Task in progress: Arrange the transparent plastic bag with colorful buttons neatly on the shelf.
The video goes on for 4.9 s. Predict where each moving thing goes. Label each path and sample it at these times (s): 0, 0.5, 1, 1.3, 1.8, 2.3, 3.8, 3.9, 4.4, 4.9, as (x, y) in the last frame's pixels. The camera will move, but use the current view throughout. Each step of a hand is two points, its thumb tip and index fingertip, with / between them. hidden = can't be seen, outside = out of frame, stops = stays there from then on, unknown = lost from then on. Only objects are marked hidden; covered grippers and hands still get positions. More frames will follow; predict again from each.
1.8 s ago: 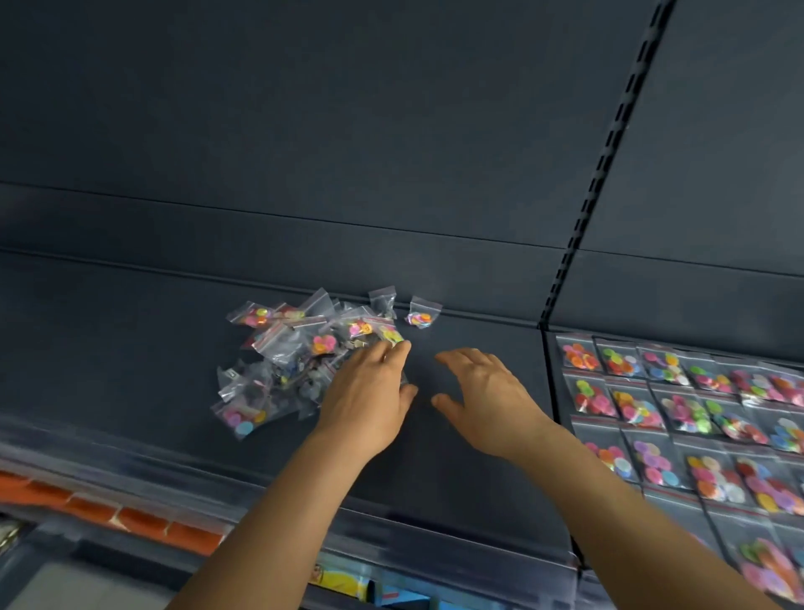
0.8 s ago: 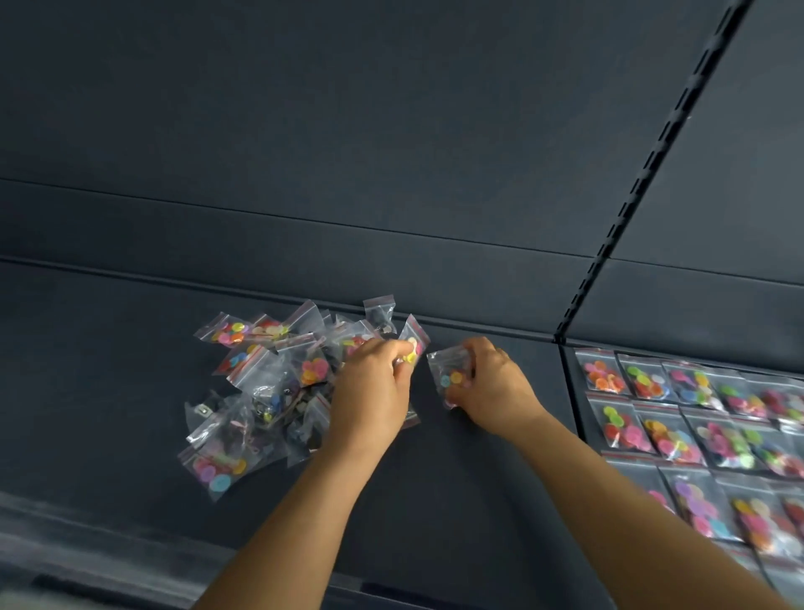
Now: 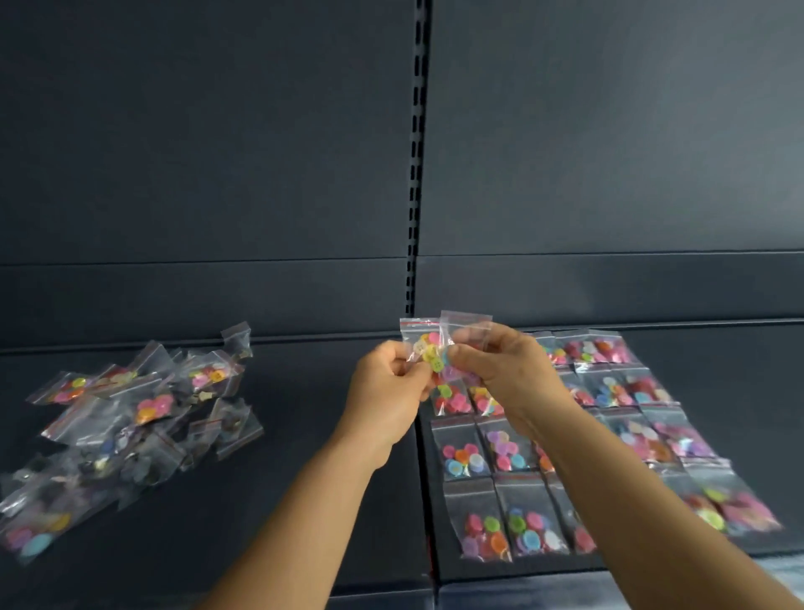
clear bag of colorful buttons: (465, 343) (652, 334) (706, 335) (690, 347) (686, 343) (678, 343) hidden hidden hidden hidden
clear bag of colorful buttons: (423, 348) (597, 336) (674, 338) (666, 344) (650, 340) (645, 336) (642, 345) stops
left hand: (424, 364)/(431, 353) (636, 351)/(589, 335) (671, 330)/(659, 330) (664, 336)/(642, 313) (654, 362)/(656, 332) (656, 359)/(654, 330) (312, 512)/(279, 436) (268, 525)/(233, 449) (163, 451)/(134, 391) (161, 387)/(121, 352)
right hand: (445, 350)/(450, 344) (644, 336)/(642, 345) (711, 333)/(705, 328) (696, 340)/(692, 323) (685, 356)/(674, 356) (679, 352)/(668, 353) (333, 504)/(328, 425) (290, 519)/(289, 436) (195, 438)/(191, 384) (201, 371)/(215, 344)

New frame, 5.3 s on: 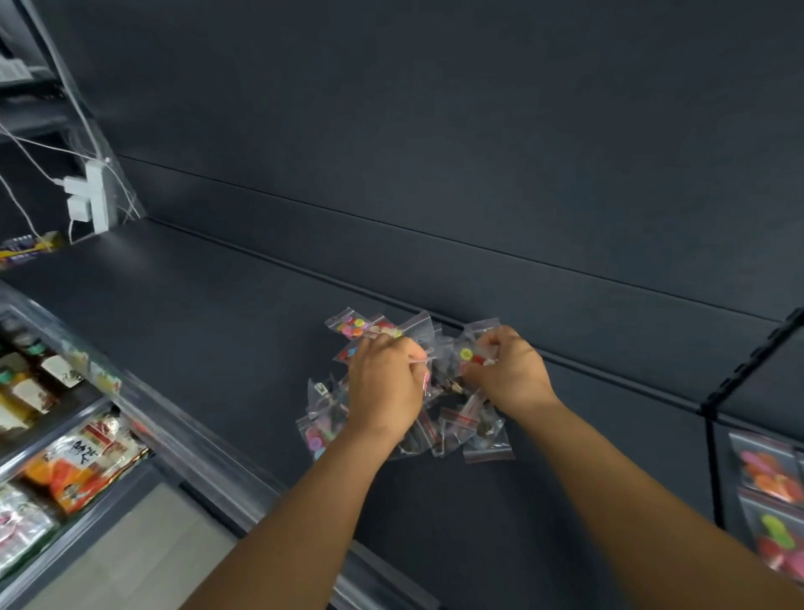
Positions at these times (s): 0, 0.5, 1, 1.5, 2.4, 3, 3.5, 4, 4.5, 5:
clear bag of colorful buttons: (423, 371) (448, 398) (589, 568) outside outside outside outside outside stops
clear bag of colorful buttons: (474, 355) (491, 387) (656, 582) outside outside outside outside outside stops
left hand: (418, 356)/(421, 354) (441, 380)/(429, 365) (625, 554)/(611, 538) outside outside outside outside outside outside/(587, 574) (383, 505)/(362, 434)
right hand: (466, 363)/(480, 343) (502, 385)/(500, 388) (628, 563)/(632, 560) outside outside outside outside outside outside/(640, 595) (407, 514)/(414, 438)

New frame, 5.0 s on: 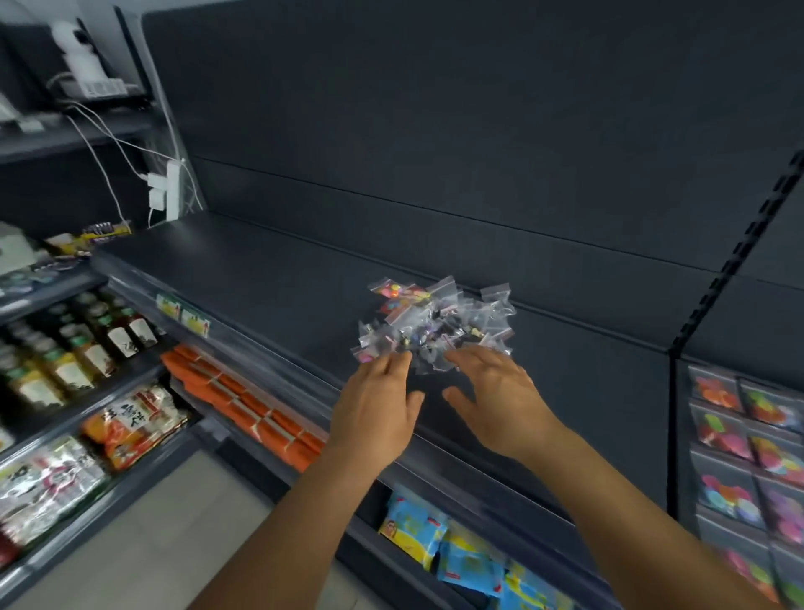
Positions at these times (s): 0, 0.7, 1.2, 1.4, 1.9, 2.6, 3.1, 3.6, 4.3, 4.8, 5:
clear bag of colorful buttons: (366, 353) (362, 343) (346, 335) (343, 311) (357, 314) (401, 291) (605, 377) outside outside outside outside
clear bag of colorful buttons: (394, 307) (394, 307) (394, 307) (388, 305) (384, 312) (436, 280) (669, 383) outside outside outside outside
left hand: (423, 384)/(408, 340) (355, 339)/(350, 313) (332, 326)/(336, 326) (328, 307)/(335, 304) (354, 309)/(345, 294) (405, 290)/(402, 286) (621, 375)/(622, 382) outside outside outside outside
right hand: (441, 385)/(445, 342) (421, 339)/(423, 344) (393, 319)/(387, 326) (386, 310)/(379, 301) (378, 312)/(392, 304) (426, 290)/(415, 287) (623, 399)/(621, 390) outside outside outside outside

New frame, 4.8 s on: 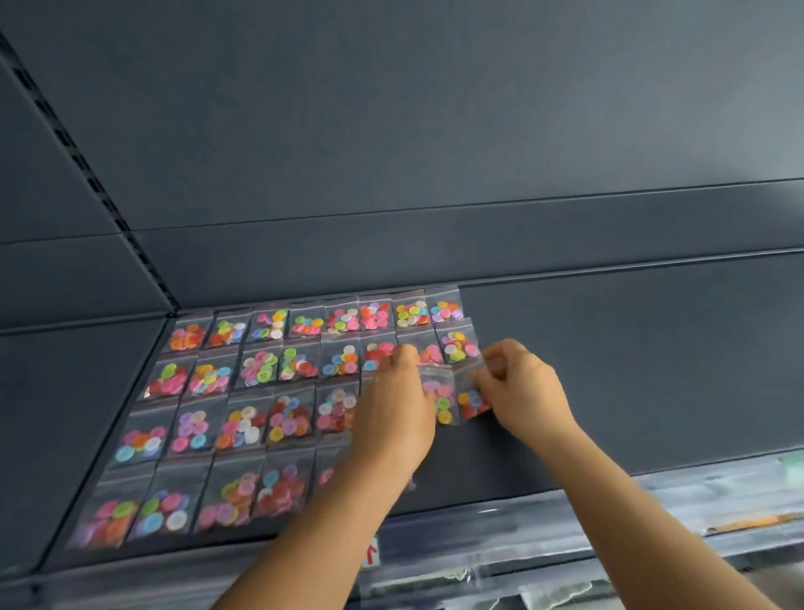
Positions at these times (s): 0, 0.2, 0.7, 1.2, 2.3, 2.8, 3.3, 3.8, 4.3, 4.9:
left hand: (429, 383)/(416, 349) (437, 384)/(441, 351) (430, 395)/(439, 381) (405, 393)/(391, 342) outside outside outside outside outside outside
right hand: (479, 369)/(483, 358) (472, 387)/(466, 364) (464, 391)/(458, 383) (407, 389)/(406, 343) outside outside outside outside outside outside

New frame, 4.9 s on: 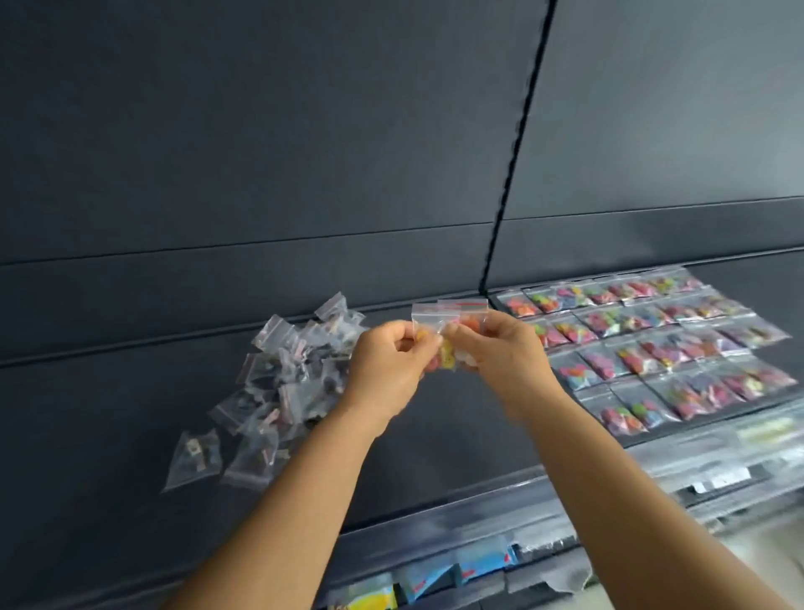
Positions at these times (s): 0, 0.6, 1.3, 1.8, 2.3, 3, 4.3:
clear bag of colorful buttons: (433, 337) (743, 383) (800, 335) (792, 357) (801, 361) (798, 364) hidden
clear bag of colorful buttons: (466, 327) (771, 379) outside outside outside outside hidden
left hand: (434, 337)/(440, 348) (738, 362)/(742, 385) (782, 321)/(780, 335) (776, 341)/(774, 340) outside/(789, 339) outside/(782, 338) (454, 433)/(412, 380)
right hand: (445, 324)/(451, 339) (767, 369)/(766, 377) outside outside outside/(787, 334) outside (476, 424)/(451, 368)

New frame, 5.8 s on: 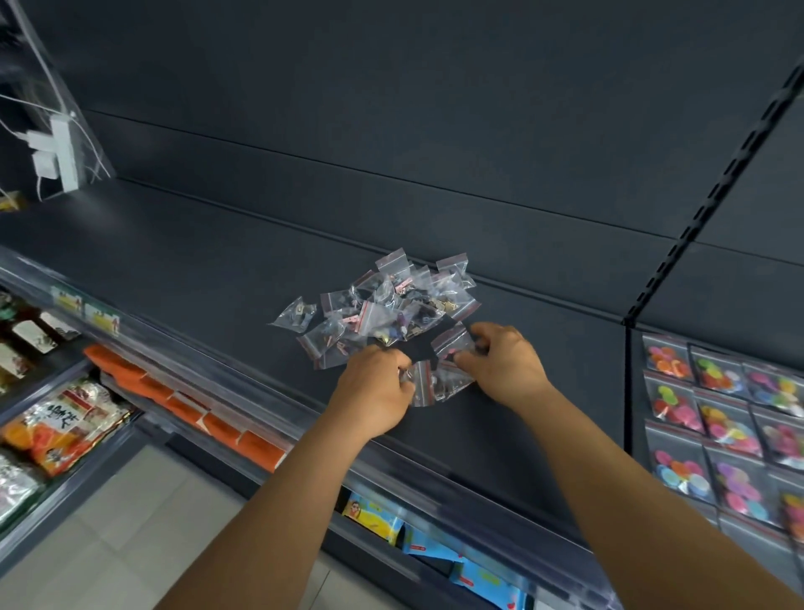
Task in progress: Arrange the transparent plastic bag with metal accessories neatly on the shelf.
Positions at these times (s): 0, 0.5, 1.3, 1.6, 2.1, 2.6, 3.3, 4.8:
clear bag of metal accessories: (416, 381) (409, 354) outside outside outside outside outside outside
clear bag of metal accessories: (455, 347) (464, 330) outside outside outside outside outside outside
left hand: (409, 373)/(408, 358) (408, 352)/(405, 355) (784, 453)/(787, 460) outside outside outside outside outside
right hand: (456, 353)/(467, 337) (470, 334)/(469, 341) outside outside outside outside outside outside

